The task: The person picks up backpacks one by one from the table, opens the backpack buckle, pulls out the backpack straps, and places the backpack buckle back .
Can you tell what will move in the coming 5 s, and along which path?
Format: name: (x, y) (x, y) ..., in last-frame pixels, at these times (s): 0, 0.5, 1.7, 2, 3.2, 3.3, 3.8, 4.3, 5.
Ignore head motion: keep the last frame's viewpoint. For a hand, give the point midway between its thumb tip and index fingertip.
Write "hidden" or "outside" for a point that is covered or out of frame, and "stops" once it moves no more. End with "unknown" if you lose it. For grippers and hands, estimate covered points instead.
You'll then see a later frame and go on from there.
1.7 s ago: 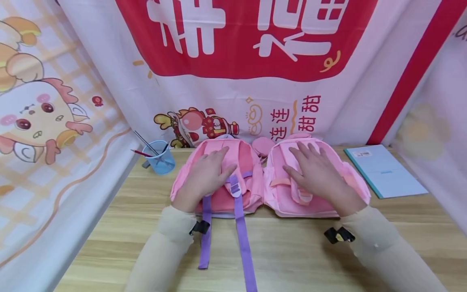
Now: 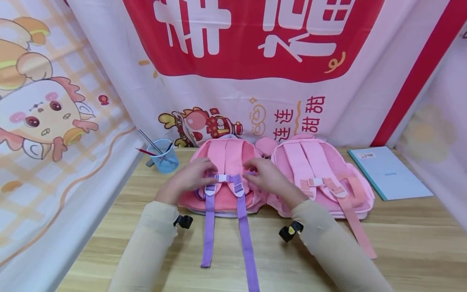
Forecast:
left hand: (215, 177) (216, 180) (217, 178) (217, 178) (214, 177) (215, 178) (213, 175) (211, 172) (209, 168)
right hand: (239, 171) (226, 177) (221, 177) (222, 177) (226, 171) (228, 172) (235, 178) (233, 175) (216, 171)

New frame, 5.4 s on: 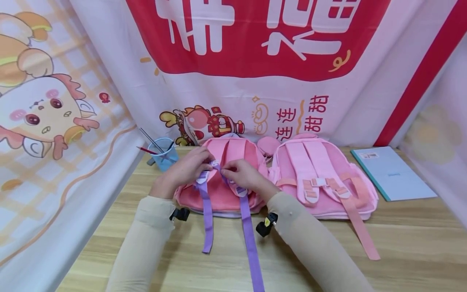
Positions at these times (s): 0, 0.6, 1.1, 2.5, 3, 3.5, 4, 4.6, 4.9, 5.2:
right hand: (218, 172) (218, 164) (216, 164) (220, 168) (216, 166) stops

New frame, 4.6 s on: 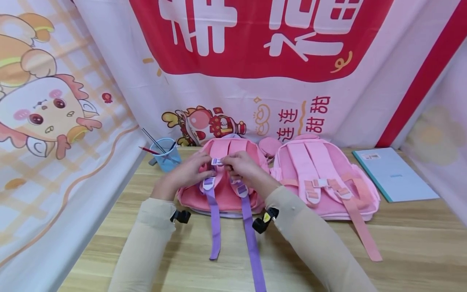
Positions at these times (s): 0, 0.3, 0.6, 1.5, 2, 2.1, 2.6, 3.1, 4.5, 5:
left hand: (214, 170) (213, 164) (214, 161) (212, 160) (213, 161) (213, 161) (214, 162) stops

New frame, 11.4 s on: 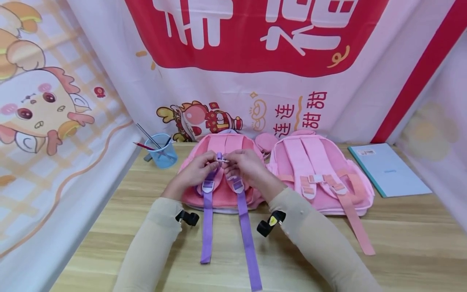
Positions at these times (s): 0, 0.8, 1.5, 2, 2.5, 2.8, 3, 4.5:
right hand: (219, 157) (221, 159) (221, 158) (223, 160) (223, 161) (223, 161) (224, 160) (231, 157)

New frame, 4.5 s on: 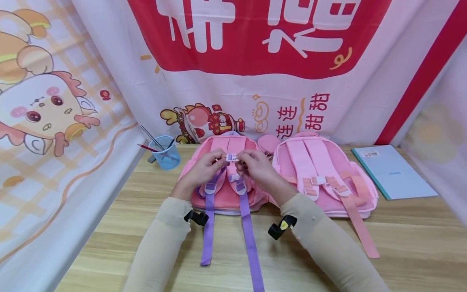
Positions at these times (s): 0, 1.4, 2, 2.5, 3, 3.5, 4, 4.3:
left hand: (223, 162) (222, 172) (220, 180) (221, 181) (221, 181) (221, 181) (221, 177) (225, 172)
right hand: (234, 158) (240, 157) (253, 166) (260, 175) (263, 182) (264, 181) (277, 172) (288, 169)

